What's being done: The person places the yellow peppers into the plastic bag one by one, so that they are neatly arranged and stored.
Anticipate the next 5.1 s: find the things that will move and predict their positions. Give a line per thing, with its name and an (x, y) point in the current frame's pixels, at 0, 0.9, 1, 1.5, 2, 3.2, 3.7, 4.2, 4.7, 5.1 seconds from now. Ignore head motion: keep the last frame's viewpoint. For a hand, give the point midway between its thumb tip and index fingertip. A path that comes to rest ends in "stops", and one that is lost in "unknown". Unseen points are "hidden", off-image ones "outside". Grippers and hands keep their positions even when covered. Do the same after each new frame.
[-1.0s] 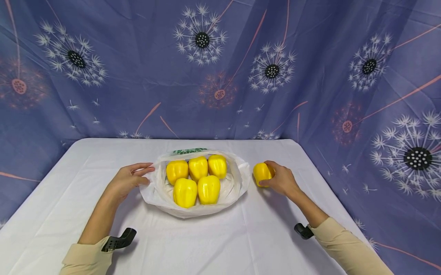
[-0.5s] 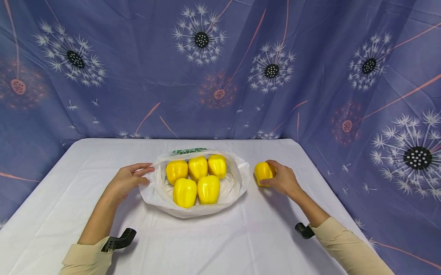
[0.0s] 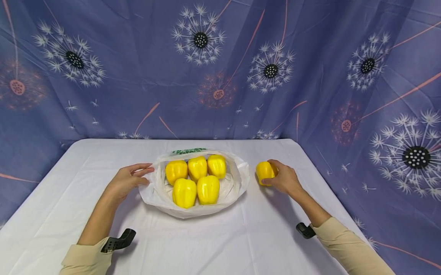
yellow bell pepper: (265, 173) (262, 172) (261, 172) (258, 164) (253, 154) (223, 164) (216, 170) (220, 174) (226, 176) (229, 180)
right hand: (267, 172) (264, 171) (263, 170) (259, 162) (253, 154) (224, 163) (215, 171) (219, 174) (225, 177) (227, 182)

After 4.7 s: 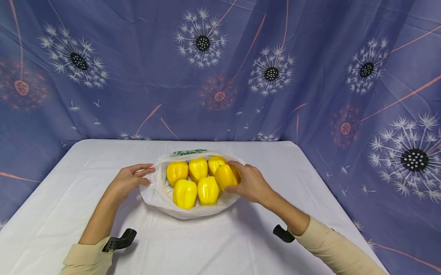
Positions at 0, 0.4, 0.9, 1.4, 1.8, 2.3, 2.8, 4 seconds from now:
yellow bell pepper: (227, 177) (229, 181) (227, 183) (227, 186) (226, 187) stops
right hand: (226, 178) (228, 183) (226, 184) (225, 187) (224, 188) stops

